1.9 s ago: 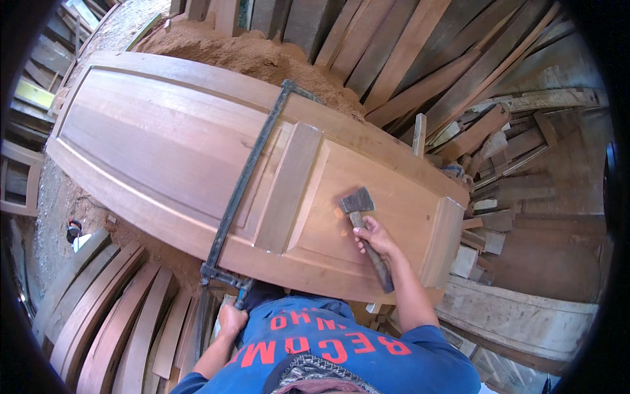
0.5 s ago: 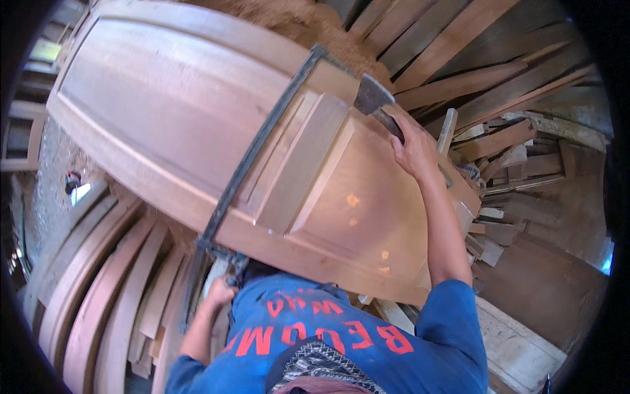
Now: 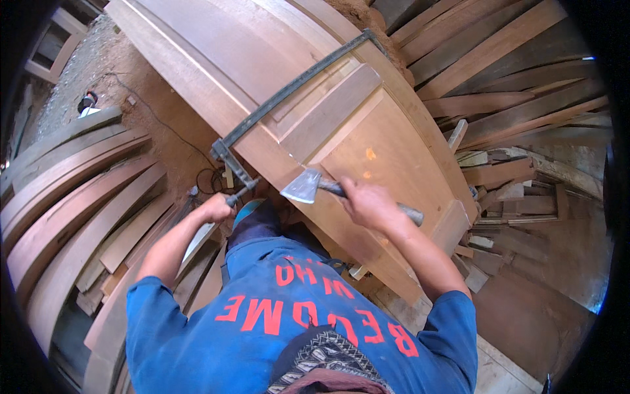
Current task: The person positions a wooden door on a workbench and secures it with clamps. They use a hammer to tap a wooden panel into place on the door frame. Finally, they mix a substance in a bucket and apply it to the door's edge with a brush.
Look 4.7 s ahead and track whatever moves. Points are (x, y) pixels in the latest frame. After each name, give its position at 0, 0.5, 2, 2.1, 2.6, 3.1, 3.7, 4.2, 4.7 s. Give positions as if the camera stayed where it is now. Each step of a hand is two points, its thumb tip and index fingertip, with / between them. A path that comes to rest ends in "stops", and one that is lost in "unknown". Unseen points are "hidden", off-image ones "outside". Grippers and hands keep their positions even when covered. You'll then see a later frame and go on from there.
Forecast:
hatchet with dark handle: (337, 189) (286, 212) (383, 189) stops
long metal bar clamp: (287, 91) (283, 83) (295, 85) (294, 84) (307, 90) (297, 82) (291, 80) (284, 90) (291, 85)
left hand: (233, 214)/(232, 213) (226, 201)/(223, 193) (232, 207)/(233, 202) (232, 207)/(233, 202) (235, 205)/(233, 198) (232, 203)/(229, 196) (232, 198)/(229, 192) (214, 224)/(203, 212) (159, 261)/(156, 258)
right hand: (348, 200)/(347, 188) (278, 220)/(280, 213) (306, 167)/(299, 151) (304, 169)/(296, 154) (293, 146)/(284, 135) (312, 180)/(308, 167) (349, 224)/(345, 214) (332, 255)/(329, 246) (330, 244)/(329, 237)

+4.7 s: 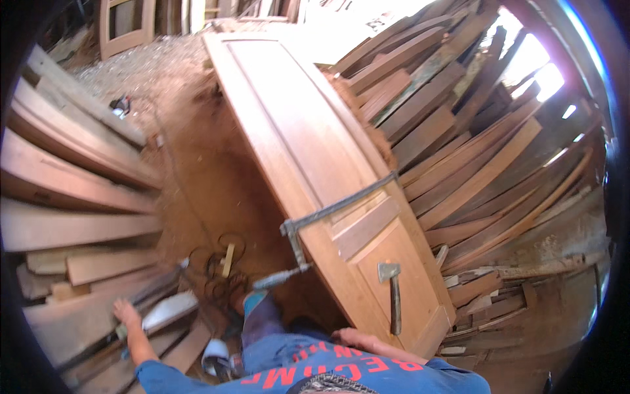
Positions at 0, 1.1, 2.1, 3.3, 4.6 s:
long metal bar clamp: (150, 294) (178, 289) (161, 131) (412, 323) (406, 332)
left hand: (126, 307)/(122, 301) (185, 309)/(187, 309) (193, 241)/(195, 221) (404, 346)/(401, 345) (376, 379)/(369, 378)
right hand: (333, 343)/(330, 338) (310, 336)/(304, 332) (336, 344)/(326, 337) (388, 371)/(381, 366) (368, 380)/(361, 377)

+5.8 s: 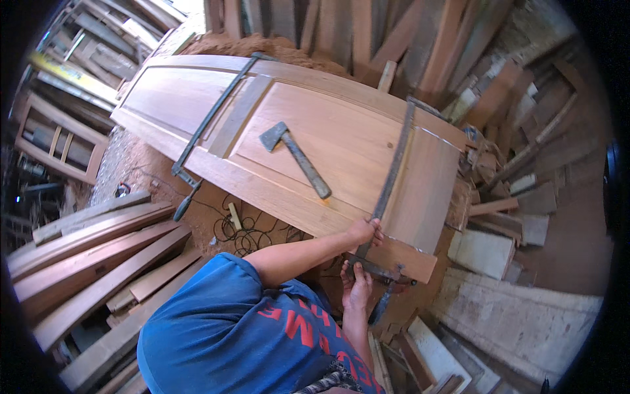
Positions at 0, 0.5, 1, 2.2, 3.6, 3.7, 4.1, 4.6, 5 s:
long metal bar clamp: (393, 175) (386, 183) (383, 178) (375, 174) (387, 174) (384, 175) (381, 175) (382, 174) (355, 190)
left hand: (377, 219)/(379, 229) (373, 216)/(358, 214) (427, 106)/(420, 100) (431, 105)/(427, 103) (439, 119)/(433, 119) (438, 119)/(432, 118) (437, 120)/(431, 118) (438, 120)/(436, 121) (449, 127)/(432, 118)
right hand: (357, 265)/(356, 262) (348, 266)/(345, 262) (339, 272)/(336, 269) (335, 266)/(334, 264) (355, 303)/(359, 305) (360, 313)/(369, 314) (349, 313)/(357, 313) (364, 314)/(354, 309) (349, 300)/(361, 305)

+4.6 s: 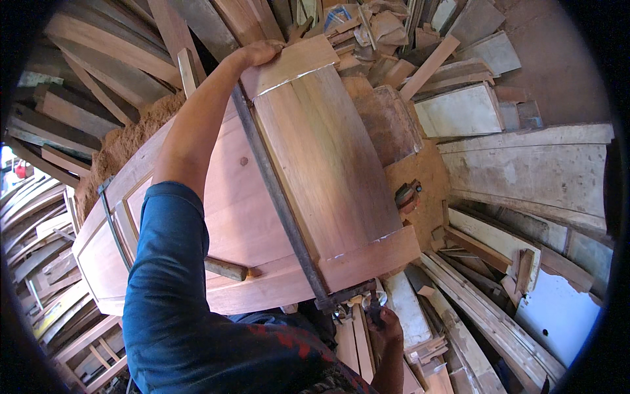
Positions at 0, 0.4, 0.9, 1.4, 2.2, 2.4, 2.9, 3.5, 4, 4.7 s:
long metal bar clamp: (274, 187) (276, 203) (265, 208) (263, 209) (273, 199) (271, 192) (277, 180) (281, 185) (285, 185) (285, 191)
left hand: (283, 49)/(285, 48) (303, 43)/(278, 49) (295, 35)/(274, 30) (290, 37)/(274, 30) (304, 41)/(280, 49) (287, 39)/(271, 43) (287, 245)/(287, 245) (330, 287)/(337, 286) (333, 280)/(338, 280) (326, 286)/(330, 285)
right hand: (382, 312)/(372, 310) (361, 305)/(377, 295) (357, 305)/(370, 300) (358, 307)/(373, 297) (358, 313)/(360, 308) (359, 308)/(365, 300) (362, 305)/(364, 299) (364, 297)/(366, 296) (375, 298)/(372, 295) (372, 299)/(367, 298)

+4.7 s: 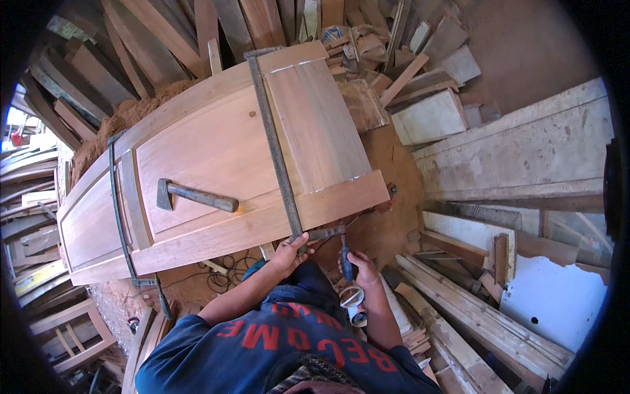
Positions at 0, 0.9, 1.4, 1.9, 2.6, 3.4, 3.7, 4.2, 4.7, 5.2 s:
hatchet with dark handle: (192, 195) (192, 195) (192, 195) (192, 195) (192, 195) (178, 198) (188, 204) (372, 108) (373, 82) (347, 96)
left hand: (305, 234)/(309, 236) (300, 234)/(306, 237) (308, 233)/(311, 236) (306, 232)/(312, 234) (339, 262)/(342, 260) (363, 248)/(362, 251) (363, 252)/(365, 250) (354, 259)/(350, 255) (349, 262)/(336, 258) (349, 262)/(335, 258)
right hand: (348, 254)/(344, 256) (330, 258)/(337, 258) (335, 258)/(342, 254) (335, 259)/(341, 257) (335, 265)/(331, 260) (208, 213)/(198, 194) (212, 210)/(211, 198) (371, 117)/(371, 117) (364, 91)/(366, 93) (347, 105)/(350, 103)

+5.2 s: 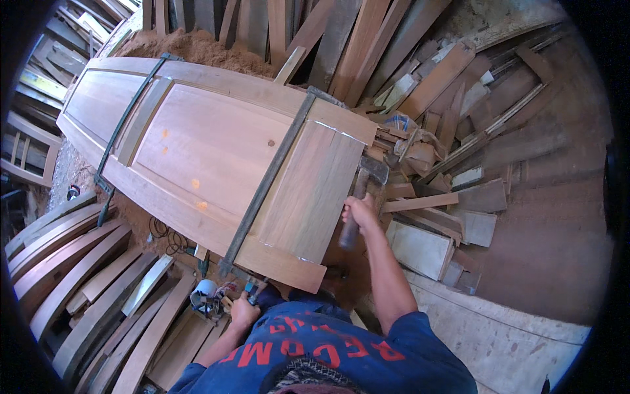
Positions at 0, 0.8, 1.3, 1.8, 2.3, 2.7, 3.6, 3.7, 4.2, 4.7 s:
hatchet with dark handle: (359, 193) (370, 242) (380, 269) (359, 195) (362, 190) (360, 203) (341, 247) (322, 242) (215, 193) (215, 193)
left hand: (254, 308)/(248, 296) (263, 307)/(262, 302) (265, 312)/(267, 306) (257, 307)/(253, 299) (252, 308)/(247, 299) (255, 307)/(251, 300) (259, 304)/(257, 300) (257, 303)/(255, 297) (259, 307)/(257, 300) (259, 307)/(256, 302)
right hand: (353, 200)/(358, 200) (360, 254)/(366, 248) (372, 273)/(376, 273) (360, 197)/(361, 198) (352, 193)/(356, 193) (348, 210)/(356, 207) (328, 259)/(335, 253) (310, 260)/(320, 243) (266, 216)/(261, 200) (322, 273)/(313, 254)

